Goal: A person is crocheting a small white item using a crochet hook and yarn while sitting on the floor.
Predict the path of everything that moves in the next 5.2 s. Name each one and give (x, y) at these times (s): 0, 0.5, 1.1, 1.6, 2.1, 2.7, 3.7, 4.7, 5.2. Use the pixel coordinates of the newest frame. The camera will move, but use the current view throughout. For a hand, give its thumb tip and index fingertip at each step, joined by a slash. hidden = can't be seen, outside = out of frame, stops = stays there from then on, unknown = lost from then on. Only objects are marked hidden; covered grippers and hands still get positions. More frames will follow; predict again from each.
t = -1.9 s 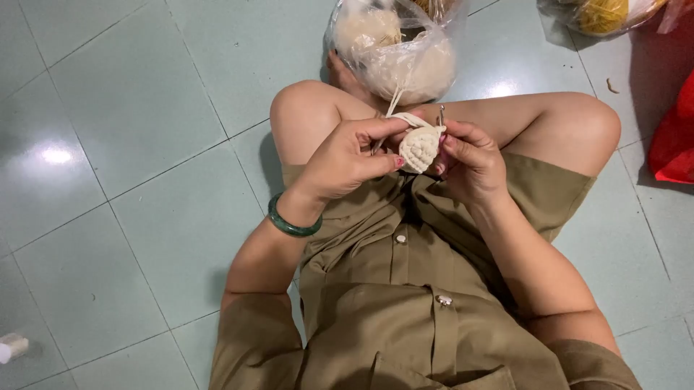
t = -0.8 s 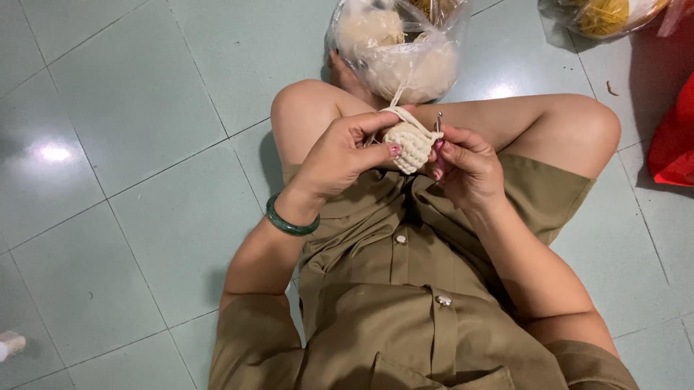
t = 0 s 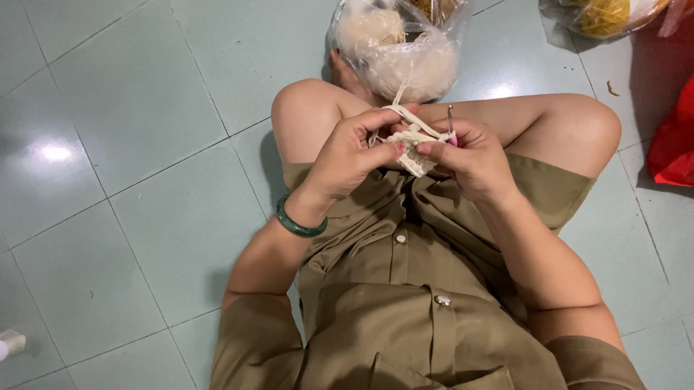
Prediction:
small white crochet piece: (414, 153) (419, 158) (422, 150) (420, 150) (419, 150) (420, 155) (400, 159) (396, 167) (385, 168)
pink-handled crochet hook: (452, 138) (452, 135) (452, 130) (449, 130) (448, 131) (450, 132) (435, 143) (437, 154) (432, 162)
left hand: (412, 154)/(416, 111) (409, 150)/(418, 106) (412, 153)/(415, 99) (411, 150)/(413, 98) (402, 152)/(406, 116) (401, 164)/(407, 121) (401, 162)/(397, 84) (396, 169)/(405, 96) (392, 171)/(408, 108)
right hand: (421, 150)/(425, 136) (430, 154)/(434, 143) (432, 142)/(435, 134) (433, 139)/(433, 133) (433, 142)/(431, 135) (431, 144)/(432, 138) (436, 150)/(429, 126) (438, 161)/(427, 147) (459, 162)/(425, 156)

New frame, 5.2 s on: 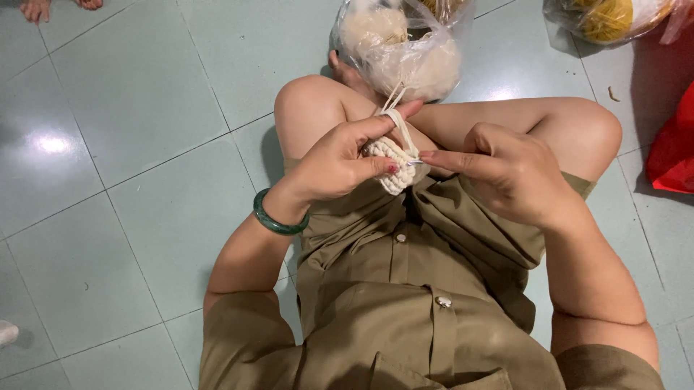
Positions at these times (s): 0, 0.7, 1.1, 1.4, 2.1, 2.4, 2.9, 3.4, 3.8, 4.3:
small white crochet piece: (393, 166) (398, 158) (412, 153) (412, 155) (405, 157) (399, 158) (400, 141) (415, 131) (407, 150) (403, 145)
pink-handled crochet hook: (439, 161) (445, 149) (454, 149) (453, 149) (449, 146) (440, 157) (462, 149) (448, 134) (468, 154) (457, 158)
left hand: (399, 170)/(417, 107) (386, 158)/(408, 140) (408, 160)/(430, 131) (406, 158)/(422, 100) (395, 158)/(409, 142) (394, 162)/(410, 149) (399, 152)/(412, 134) (420, 146)/(402, 76) (401, 160)/(417, 138) (421, 164)/(431, 123)
right hand: (466, 162)/(432, 155) (465, 164)/(432, 143) (431, 165)/(435, 158) (435, 169)/(444, 167) (455, 155)/(440, 130) (483, 171)/(439, 151) (475, 156)/(435, 122) (449, 146)/(451, 134) (481, 150)/(438, 139) (462, 161)/(445, 145)

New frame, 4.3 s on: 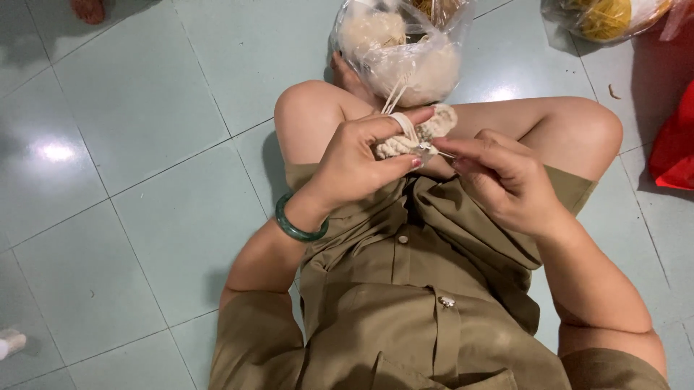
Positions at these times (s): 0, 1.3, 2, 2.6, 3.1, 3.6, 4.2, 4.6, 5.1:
small white crochet piece: (399, 146) (402, 162) (417, 169) (417, 173) (402, 161) (408, 132) (415, 152) (405, 148) (416, 153)
pink-handled crochet hook: (453, 158) (455, 153) (450, 160) (451, 161) (463, 159) (460, 146) (437, 140) (458, 158) (459, 167)
left hand: (417, 165)/(426, 124) (418, 171)/(423, 112) (430, 182)/(439, 133) (394, 182)/(424, 159) (391, 168)/(418, 138) (406, 147)/(420, 121) (416, 163)/(417, 109) (403, 168)/(424, 133) (408, 176)/(422, 160)
right hand: (458, 161)/(440, 146) (468, 149)/(460, 151) (453, 164)/(440, 143) (467, 169)/(445, 154) (467, 159)/(434, 141) (467, 150)/(433, 121) (447, 146)/(431, 137) (470, 155)/(428, 143) (457, 161)/(438, 151)

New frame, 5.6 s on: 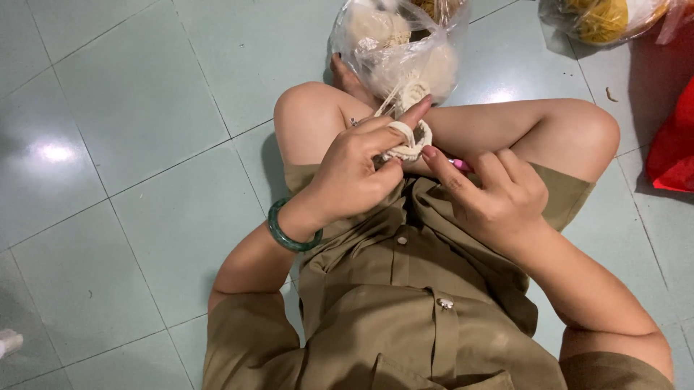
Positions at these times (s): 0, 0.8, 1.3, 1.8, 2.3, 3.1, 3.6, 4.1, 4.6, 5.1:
small white crochet piece: (408, 145) (424, 175) (429, 218) (413, 141) (412, 157) (423, 163) (430, 171) (426, 166) (420, 159) (417, 154)
pink-handled crochet hook: (457, 164) (454, 166) (452, 214) (446, 151) (446, 150) (464, 163) (460, 151) (455, 142) (452, 136) (449, 133)
left hand: (390, 166)/(419, 144) (429, 186)/(435, 157) (447, 235)/(458, 188) (427, 159)/(428, 104) (419, 166)/(417, 80) (431, 179)/(441, 122) (426, 168)/(433, 128) (410, 168)/(413, 111) (405, 158)/(407, 105) (402, 152)/(404, 97)
right hand: (463, 158)/(430, 142) (455, 175)/(441, 149) (485, 227)/(455, 206) (452, 158)/(455, 125) (462, 162)/(457, 148) (452, 175)/(451, 140) (443, 172)/(444, 163) (446, 162)/(432, 146) (438, 156)/(438, 143) (431, 153)/(432, 142)

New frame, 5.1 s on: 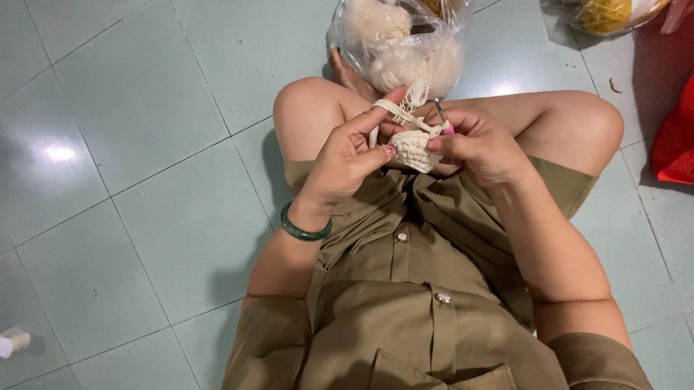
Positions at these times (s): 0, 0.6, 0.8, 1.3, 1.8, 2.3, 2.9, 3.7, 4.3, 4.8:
left hand: (400, 149)/(401, 93) (396, 147)/(397, 90) (396, 146)/(395, 86) (394, 152)/(389, 90) (404, 153)/(393, 94) (402, 153)/(393, 95) (399, 145)/(391, 89) (392, 137)/(386, 86) (393, 139)/(392, 85) (401, 136)/(401, 77)
right hand: (429, 149)/(430, 139) (425, 152)/(427, 141) (424, 153)/(427, 143) (418, 147)/(416, 130) (417, 146)/(420, 140) (418, 146)/(422, 141) (416, 147)/(421, 146) (419, 132)/(423, 129) (416, 132)/(420, 130) (421, 125)/(425, 124)

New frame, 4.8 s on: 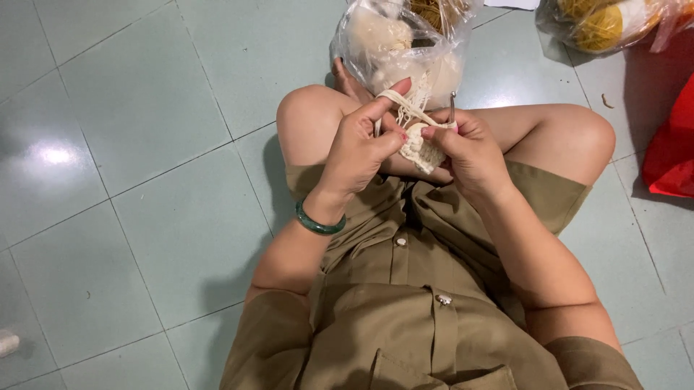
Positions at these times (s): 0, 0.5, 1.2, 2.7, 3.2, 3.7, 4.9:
small white crochet piece: (422, 148) (431, 136) (436, 137) (405, 170) (403, 172) stops
pink-handled crochet hook: (452, 126) (463, 113) (468, 117) (415, 152) (412, 157) (411, 166) (413, 163)
left hand: (404, 140)/(405, 83) (408, 114)/(423, 63) (414, 120)/(434, 64) (415, 113)/(415, 101) (425, 116)/(433, 111) (435, 124)/(441, 114) (441, 132)/(448, 134)
right hand: (423, 130)/(428, 129) (445, 116)/(442, 114) (451, 120)/(449, 114) (397, 162)/(405, 165) (394, 168)/(408, 173) (394, 177)/(402, 183) (394, 173)/(401, 178)

